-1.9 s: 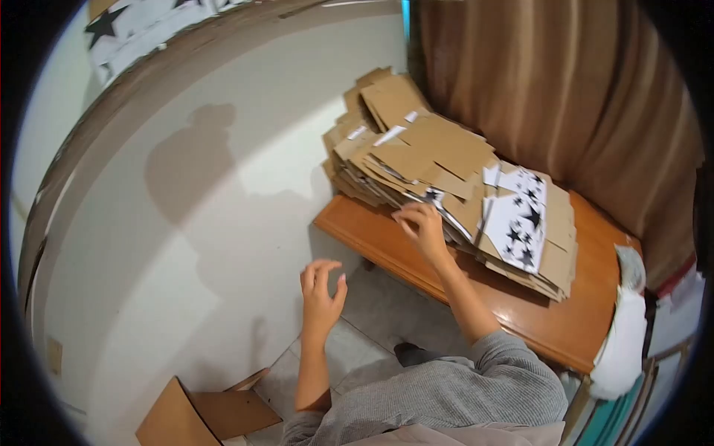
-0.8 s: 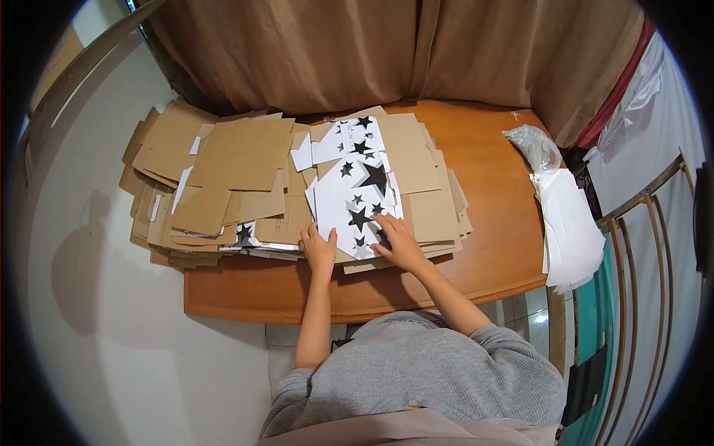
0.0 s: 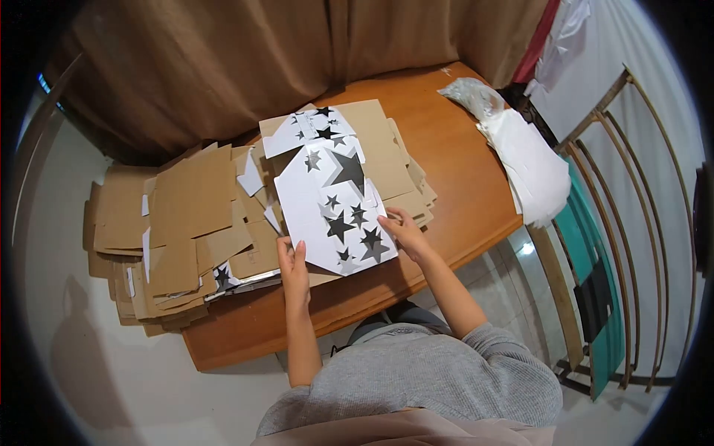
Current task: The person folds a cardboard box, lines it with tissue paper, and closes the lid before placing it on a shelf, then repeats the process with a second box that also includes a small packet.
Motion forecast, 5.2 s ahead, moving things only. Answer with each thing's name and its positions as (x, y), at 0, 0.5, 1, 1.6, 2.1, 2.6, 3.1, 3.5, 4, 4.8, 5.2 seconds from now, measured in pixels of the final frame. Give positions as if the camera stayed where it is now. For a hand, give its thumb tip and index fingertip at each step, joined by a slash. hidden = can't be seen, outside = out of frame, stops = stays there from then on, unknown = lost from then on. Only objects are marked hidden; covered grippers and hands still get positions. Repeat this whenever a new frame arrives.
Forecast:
star-patterned cardboard box: (335, 190) (378, 196) (452, 166) (464, 162) (464, 166) (475, 163) (485, 159) (479, 164) (492, 136) (495, 154) (495, 156)
left hand: (300, 241)/(297, 238) (340, 245)/(337, 242) (414, 202)/(418, 205) (444, 164)/(451, 163) (448, 172)/(451, 172) (460, 178)/(461, 177) (478, 177)/(467, 174) (469, 182)/(459, 181) (463, 177)/(460, 177) (491, 191)/(488, 167) (494, 202)/(486, 173)
right hand: (382, 215)/(389, 207) (400, 224)/(394, 221) (477, 186)/(466, 169) (482, 193)/(469, 181) (469, 200)/(468, 180) (474, 197)/(466, 174) (486, 197)/(471, 172) (492, 191)/(476, 182) (521, 143)/(515, 137) (515, 169)/(506, 160) (507, 170)/(500, 159)

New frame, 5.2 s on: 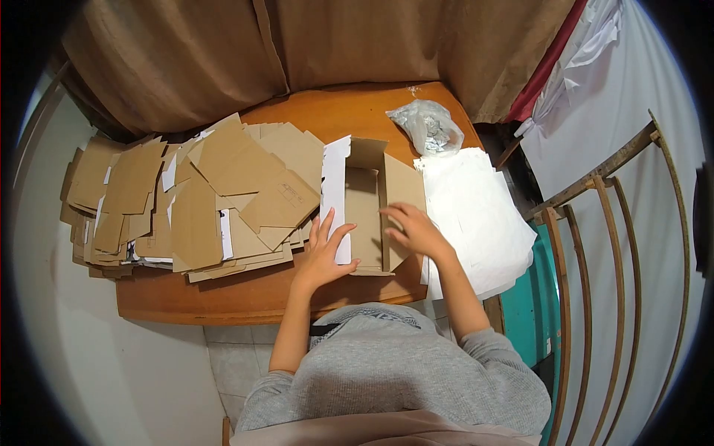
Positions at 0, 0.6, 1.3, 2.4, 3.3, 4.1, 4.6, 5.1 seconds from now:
left hand: (355, 264)/(353, 227) (356, 255)/(358, 235) (358, 218)/(356, 206) (361, 220)/(358, 200) (361, 197)/(348, 167) (356, 198)/(337, 170) stops
right hand: (392, 229)/(384, 212) (387, 158)/(371, 128) (373, 257)/(364, 247) (366, 238)/(365, 234) (370, 149)/(358, 141) (364, 176)/(362, 173) stops

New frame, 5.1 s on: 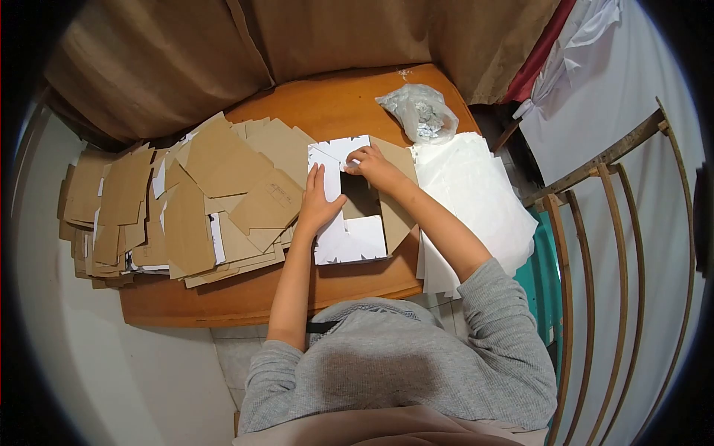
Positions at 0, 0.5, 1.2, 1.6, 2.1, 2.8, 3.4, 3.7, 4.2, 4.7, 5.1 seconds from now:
right hand: (353, 174)/(344, 169) (356, 175)/(348, 176) (371, 200)/(377, 169) (351, 218)/(349, 187) (353, 222)/(349, 192) (351, 227)/(350, 192) stops

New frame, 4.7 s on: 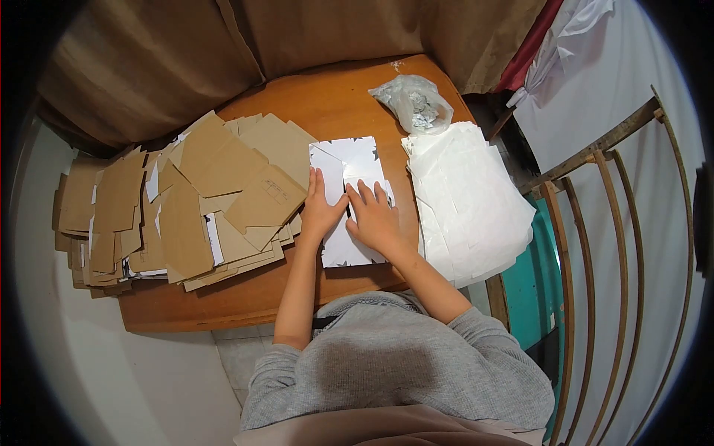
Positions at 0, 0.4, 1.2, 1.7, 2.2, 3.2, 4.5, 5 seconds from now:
star-patterned cardboard box: (348, 202) (349, 202) (352, 203) (352, 202) (351, 202) (339, 188) (354, 180) (348, 195)
left hand: (347, 194)/(315, 169) (345, 194)/(316, 169) (345, 199)/(315, 170) (344, 200)/(315, 169) (345, 200)/(314, 168) (338, 204)/(294, 185) (277, 207)/(285, 197) (299, 241)/(285, 219)
right hand: (351, 222)/(350, 187) (350, 223)/(350, 188) (361, 242)/(352, 211) (361, 235)/(353, 213) (358, 238)/(350, 217) (364, 212)/(373, 175) (419, 196)/(410, 192) (406, 207)/(414, 185)

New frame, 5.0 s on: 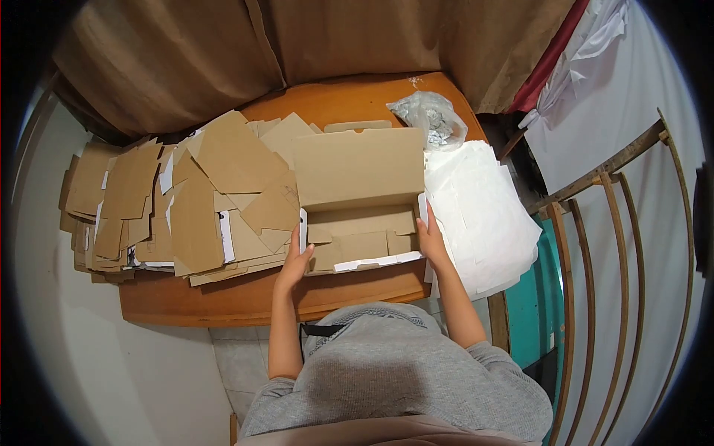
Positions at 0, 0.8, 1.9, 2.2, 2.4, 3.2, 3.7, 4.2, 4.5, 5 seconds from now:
star-patterned cardboard box: (361, 205) (363, 204) (363, 202) (365, 204) (366, 200) (337, 192) stops
white tissue paper sheet: (482, 217) (482, 217) (482, 217) (482, 217) (482, 217) (482, 217) (490, 227) (506, 221) (505, 219) (501, 209)
left hand: (312, 246)/(299, 223) (331, 253)/(322, 231) (306, 227)/(301, 218) (311, 227)/(300, 212) (319, 222)/(298, 205) (467, 265)/(465, 257) (479, 240)/(457, 230) (499, 233)/(484, 218) (498, 235)/(485, 220) (465, 221)/(447, 214)
right hand: (419, 220)/(427, 199) (405, 233)/(418, 206) (424, 213)/(428, 205) (440, 226)/(445, 214) (443, 256)/(450, 242) (500, 264)/(505, 251) (500, 248)/(508, 230) (490, 250)/(500, 223) (504, 239)/(506, 220) (534, 224)/(522, 213)

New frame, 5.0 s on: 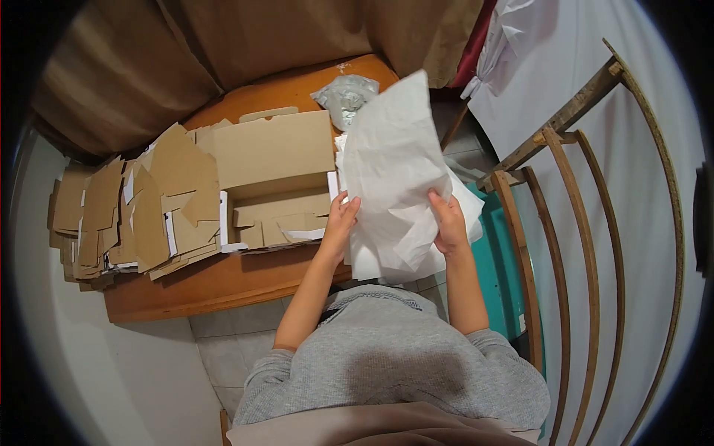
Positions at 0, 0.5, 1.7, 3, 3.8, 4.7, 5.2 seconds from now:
star-patterned cardboard box: (276, 184) (276, 184) (276, 184) (296, 188) (283, 203) (290, 211) (294, 211)
white tissue paper sheet: (396, 181) (299, 211) (271, 182) (276, 186) (263, 201) (270, 205) (276, 205)
left hand: (355, 198)/(347, 193) (263, 202)/(261, 188) (240, 194)/(221, 168) (237, 197)/(222, 176) (221, 211)/(206, 201) (256, 206)/(246, 181) unknown
right hand: (431, 192)/(421, 183) (348, 201)/(359, 176) (312, 187)/(319, 156) (309, 168)/(333, 151) (296, 177)/(315, 164) (295, 249)/(291, 243) (281, 255)/(282, 254)

